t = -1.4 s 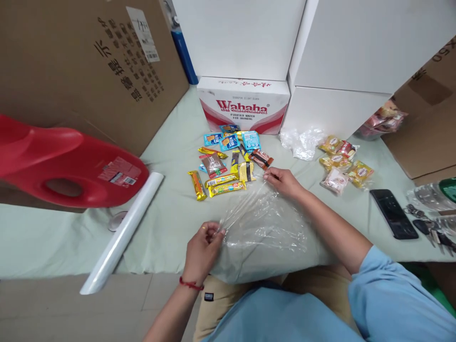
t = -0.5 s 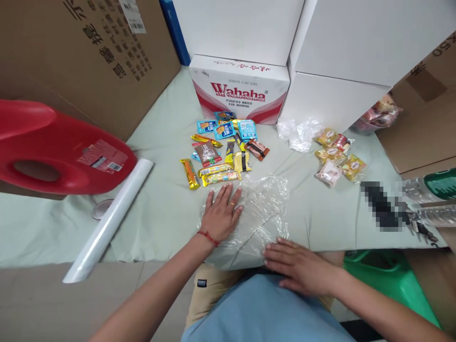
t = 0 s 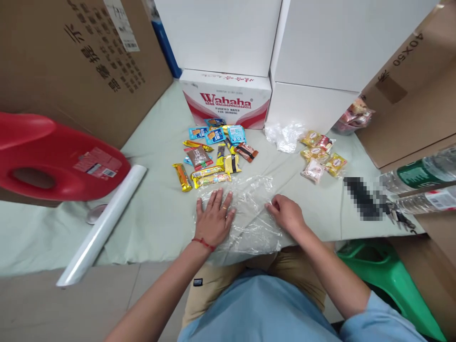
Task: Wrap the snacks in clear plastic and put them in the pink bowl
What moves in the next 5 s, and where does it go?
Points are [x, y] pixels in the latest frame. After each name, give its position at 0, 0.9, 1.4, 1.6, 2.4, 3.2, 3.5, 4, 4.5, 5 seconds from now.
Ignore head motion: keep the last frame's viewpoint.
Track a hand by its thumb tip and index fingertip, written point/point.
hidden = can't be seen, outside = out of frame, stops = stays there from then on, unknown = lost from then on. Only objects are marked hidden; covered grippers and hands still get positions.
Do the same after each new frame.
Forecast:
clear plastic sheet: [246, 217] [252, 214] [252, 214] [252, 214] [252, 214] [252, 214] [252, 214] [252, 214] [239, 215] [237, 206]
blue snack packet: [236, 134] [236, 134] [233, 133] [242, 127] [290, 180] [239, 203] [251, 193] [241, 201] [246, 200] [246, 200]
right hand: [270, 203]/[275, 208] [262, 147]/[263, 150] [232, 133]/[237, 134] [240, 129]/[243, 128] [297, 186]/[291, 178] [249, 207]/[237, 199] [257, 198]/[249, 185] [248, 199]/[241, 193] [265, 249]/[256, 222] [267, 206]/[261, 208]

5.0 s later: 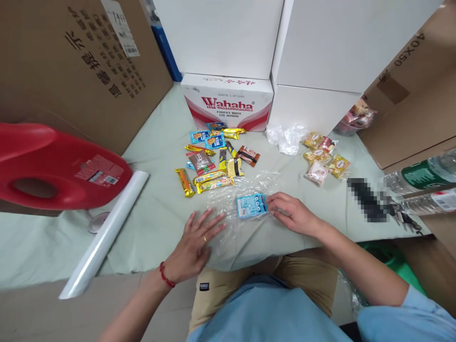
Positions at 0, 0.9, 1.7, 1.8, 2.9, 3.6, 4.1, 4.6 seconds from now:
clear plastic sheet: [242, 211] [251, 201] [240, 205] [241, 206] [246, 199] [250, 196] [249, 199] [252, 187]
blue snack packet: [252, 205] [252, 204] [249, 204] [249, 203] [246, 199] [249, 196] [249, 198] [251, 186]
left hand: [209, 245]/[227, 226] [243, 218]/[255, 204] [197, 207]/[206, 202] unknown
right hand: [273, 211]/[267, 214] [248, 179]/[247, 171] [255, 215]/[240, 212] [253, 215]/[240, 211] [258, 194]/[258, 194] [240, 203]/[239, 201] [249, 209]/[245, 204] [259, 194]/[253, 189]

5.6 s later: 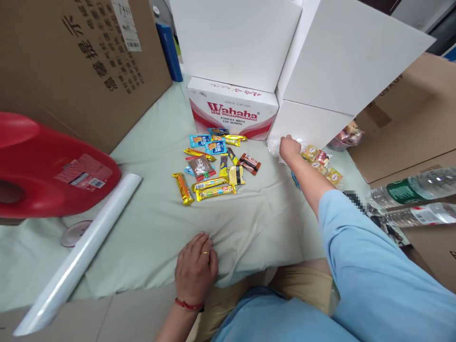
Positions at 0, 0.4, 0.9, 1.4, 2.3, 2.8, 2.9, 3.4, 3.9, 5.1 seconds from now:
clear plastic sheet: [292, 183] [304, 178] stops
clear plastic sheet: hidden [292, 151] [299, 147] [295, 147] [270, 222] [268, 223] [271, 223] [273, 224] [273, 230] [276, 248]
crumpled plastic wad: hidden [287, 155] [277, 170] stops
left hand: [210, 248]/[215, 241] [210, 247]/[214, 242] [211, 246]/[215, 242] [207, 251]/[212, 247] [261, 221]/[257, 223] [271, 233]/[262, 219] [269, 233]/[263, 223] [263, 227]/[257, 226] [264, 230]/[262, 234] [263, 234]/[266, 234]
right hand: [284, 143]/[283, 141] [295, 158]/[296, 160] [305, 157]/[303, 158] [297, 150]/[293, 149] [294, 222]/[291, 220] [273, 233]/[269, 232] [279, 231]/[275, 230] [289, 227]/[284, 219] [274, 247]/[264, 246] [280, 237]/[276, 231]

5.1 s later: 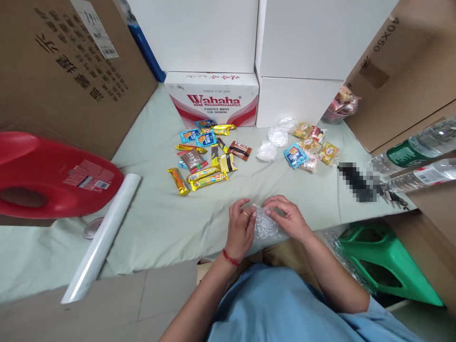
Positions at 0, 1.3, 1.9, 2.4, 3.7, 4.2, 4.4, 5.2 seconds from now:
clear plastic sheet: [265, 223] [265, 212] [266, 216] [263, 201] [258, 221] [258, 205] [266, 213] [262, 209]
left hand: [252, 212]/[256, 213] [227, 208]/[229, 214] [229, 208]/[232, 214] [226, 210]/[230, 213] [237, 206]/[238, 209] [229, 204]/[229, 208] [231, 204]/[232, 212] [230, 221]/[240, 211]
right hand: [267, 212]/[265, 208] [299, 202]/[292, 206] [294, 204]/[290, 199] [251, 227]/[254, 220] [254, 213]/[260, 216] [273, 212]/[279, 176] [283, 195]/[281, 190] [259, 179]/[258, 179]

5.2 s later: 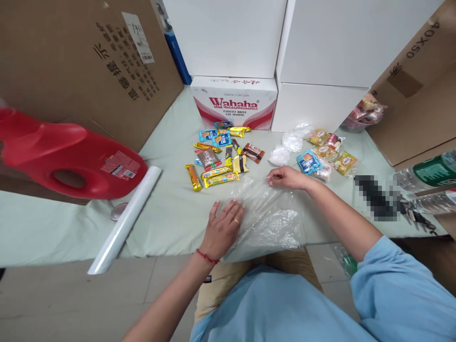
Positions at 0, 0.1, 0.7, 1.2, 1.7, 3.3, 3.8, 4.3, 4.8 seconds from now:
clear plastic sheet: [269, 214] [268, 211] [260, 216] [268, 212] [265, 216] stops
stack of blue snack packets: [216, 138] [216, 138] [216, 138] [216, 138] [216, 138] [205, 138] [207, 141] [215, 134] [240, 117]
left hand: [237, 222]/[248, 213] [238, 219]/[244, 205] [232, 215]/[231, 198] [233, 216]/[234, 198] [237, 222]/[236, 201] [230, 219]/[233, 206] stops
right hand: [269, 183]/[268, 183] [276, 168]/[270, 162] [299, 249]/[289, 232] [286, 172]/[281, 174] [258, 151]/[257, 154] [201, 137]/[203, 134] [205, 139]/[200, 130] [215, 135]/[211, 124] [236, 119]/[236, 113]

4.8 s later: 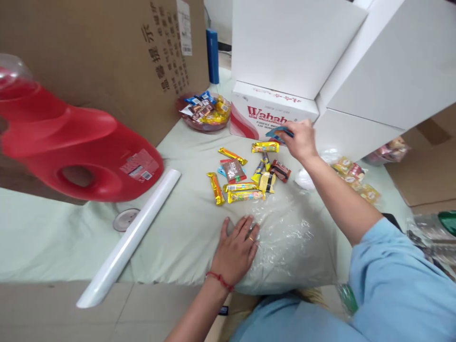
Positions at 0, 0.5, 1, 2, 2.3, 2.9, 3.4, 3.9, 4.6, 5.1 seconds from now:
clear plastic sheet: [289, 242] [289, 242] [289, 242] [289, 242] [289, 242] [289, 242] [289, 242] [285, 239] [279, 223] [287, 229]
stack of blue snack packets: [279, 132] [361, 222] [365, 221] [282, 235] [284, 237] [282, 238] [289, 239] stops
left hand: [258, 242]/[261, 226] [258, 241]/[259, 225] [266, 246]/[264, 226] [270, 258]/[265, 230] [270, 258]/[265, 229] [270, 257]/[265, 229] [267, 257]/[263, 229] [246, 273]/[262, 252] [227, 243]/[224, 236] [265, 237]/[266, 223]
right hand: [278, 135]/[275, 128] [363, 221]/[358, 221] [365, 229]/[359, 212] [291, 237]/[281, 232] [290, 247]/[284, 225] [280, 255]/[271, 229] [293, 255]/[286, 226] [331, 269]/[323, 265] [317, 218]/[313, 211] [301, 211]/[284, 201]

